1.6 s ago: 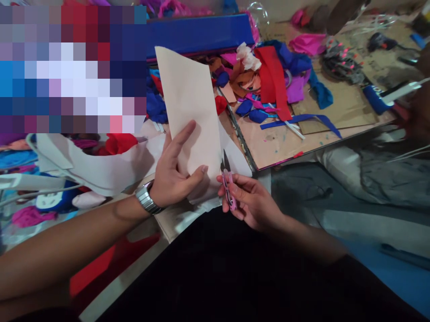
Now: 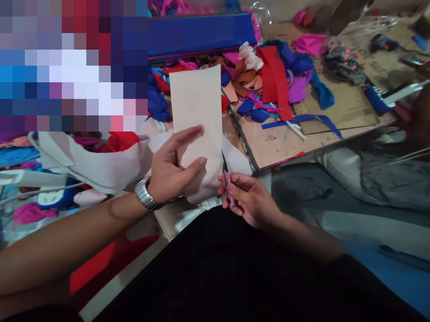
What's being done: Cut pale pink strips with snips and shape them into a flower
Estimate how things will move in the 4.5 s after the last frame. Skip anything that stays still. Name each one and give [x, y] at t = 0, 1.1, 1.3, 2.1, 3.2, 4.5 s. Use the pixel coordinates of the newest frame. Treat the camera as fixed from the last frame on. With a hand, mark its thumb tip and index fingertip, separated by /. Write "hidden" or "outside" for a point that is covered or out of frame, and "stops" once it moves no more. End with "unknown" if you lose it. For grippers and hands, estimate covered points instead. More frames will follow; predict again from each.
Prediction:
pale peach strip: [200, 139] [196, 137] [196, 137] [199, 142] [200, 149] [202, 153]
short translucent whitish strip: [236, 160] [236, 155] [235, 154] [235, 155] [237, 143] [237, 150]
left hand: [210, 160]/[201, 128] [207, 160]/[193, 123] [207, 162]/[193, 124] [209, 165]/[199, 130] [206, 159]/[198, 133] [207, 164]/[201, 140]

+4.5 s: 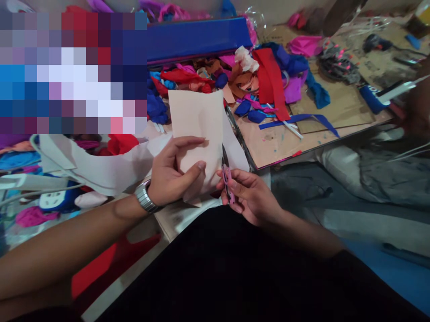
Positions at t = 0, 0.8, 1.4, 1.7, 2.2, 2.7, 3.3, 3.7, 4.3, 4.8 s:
pink thread snips: [227, 177] [226, 179] [227, 176] [227, 176] [227, 175] [227, 173] [228, 169] stops
right hand: [226, 179]/[219, 175] [223, 182]/[219, 179] [227, 178]/[219, 176] [224, 179]/[218, 177] [226, 179]/[217, 174] [225, 176]/[218, 173] [228, 172]/[220, 170] [225, 172]/[220, 170] [228, 170]/[220, 167] [228, 170]/[220, 167]

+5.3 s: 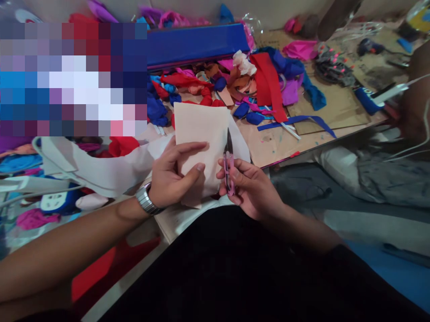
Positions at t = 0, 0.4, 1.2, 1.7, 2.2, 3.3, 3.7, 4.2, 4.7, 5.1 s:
pink thread snips: [229, 165] [229, 166] [227, 165] [230, 160] [228, 158] [192, 116] [198, 117] [198, 119] [201, 117] [205, 115]
pale peach strip: [202, 157] [202, 157] [203, 158] [205, 160] [204, 160] [191, 169] [191, 166] stops
short translucent whitish strip: [240, 146] [239, 143] [243, 141] [244, 141] [243, 141] [221, 167] [224, 169] stops
left hand: [204, 164]/[203, 146] [204, 165]/[202, 146] [203, 163]/[199, 146] [205, 166]/[201, 148] [204, 164]/[200, 148] [187, 138]/[174, 114] [188, 139]/[175, 115] [186, 140]/[176, 116] [187, 140]/[175, 115] [186, 139]/[173, 113]
right hand: [229, 167]/[220, 164] [228, 168]/[220, 166] [225, 170]/[221, 166] [229, 165]/[223, 162] [226, 162]/[221, 159] [183, 114]/[190, 120] [190, 114]/[198, 121] [192, 118]/[198, 123] [195, 115]/[197, 120] [199, 114]/[201, 118]

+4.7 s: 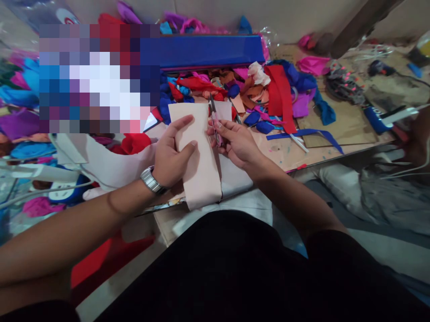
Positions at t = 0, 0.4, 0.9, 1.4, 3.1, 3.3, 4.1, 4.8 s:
pink thread snips: [215, 123] [219, 120] [215, 128] [238, 111] hidden [265, 60] [267, 90] [268, 115]
pale peach strip: [201, 168] [200, 167] [202, 163] [215, 152] hidden [201, 55] stops
short translucent whitish strip: [233, 175] [235, 177] [235, 177] [235, 177] [235, 177] [235, 177] [226, 158] outside
left hand: [199, 143]/[191, 118] [199, 142]/[188, 116] [203, 143]/[171, 100] [200, 145]/[208, 136] [213, 170]/[217, 170] [214, 172]/[219, 168] [215, 168]/[221, 133] [219, 171]/[212, 141]
right hand: [210, 120]/[211, 124] [213, 119]/[214, 123] [203, 137]/[209, 139] [221, 124]/[217, 121] unknown

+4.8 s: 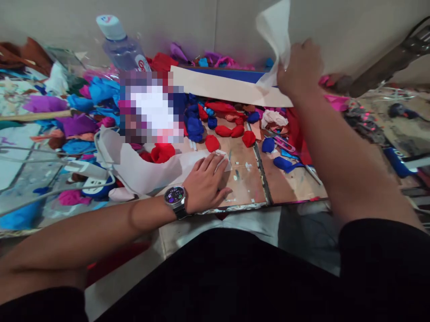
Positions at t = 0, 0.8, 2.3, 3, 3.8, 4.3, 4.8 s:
short translucent whitish strip: [277, 40] [251, 102] stops
long translucent pale pink strip: [151, 176] [151, 176] [171, 165] [166, 165] stops
left hand: [232, 190]/[229, 161] [235, 197]/[236, 174] [232, 158]/[227, 159] [230, 155]/[224, 161] [224, 155]/[224, 158] [229, 156]/[227, 159] [230, 157]/[226, 160]
right hand: [280, 64]/[283, 54] [231, 164]/[231, 159] [233, 160]/[232, 157] [234, 160]/[231, 156] [233, 162]/[229, 159] [231, 159]/[233, 162] [231, 160]/[232, 161]

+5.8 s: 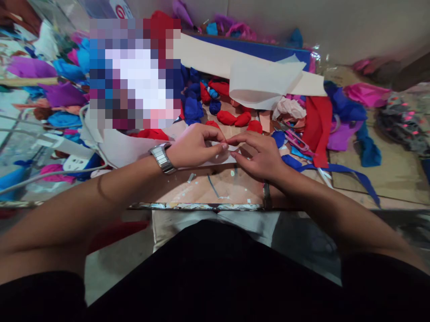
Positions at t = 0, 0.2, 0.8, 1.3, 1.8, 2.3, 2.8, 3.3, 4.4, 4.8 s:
left hand: [227, 147]/[224, 150] [228, 146]/[225, 149] [230, 145]/[226, 147] [233, 143]/[230, 145] [232, 142]/[229, 144] [236, 145]/[228, 145] [238, 147]/[228, 147] [235, 147]/[229, 147] [232, 146]/[225, 149] [229, 147]/[218, 153]
right hand: [232, 153]/[227, 146] [232, 152]/[228, 145] [234, 148]/[232, 146] [236, 145]/[233, 143] [235, 146]/[234, 144] [234, 145]/[236, 147] [231, 145]/[234, 148] [234, 145]/[235, 147] stops

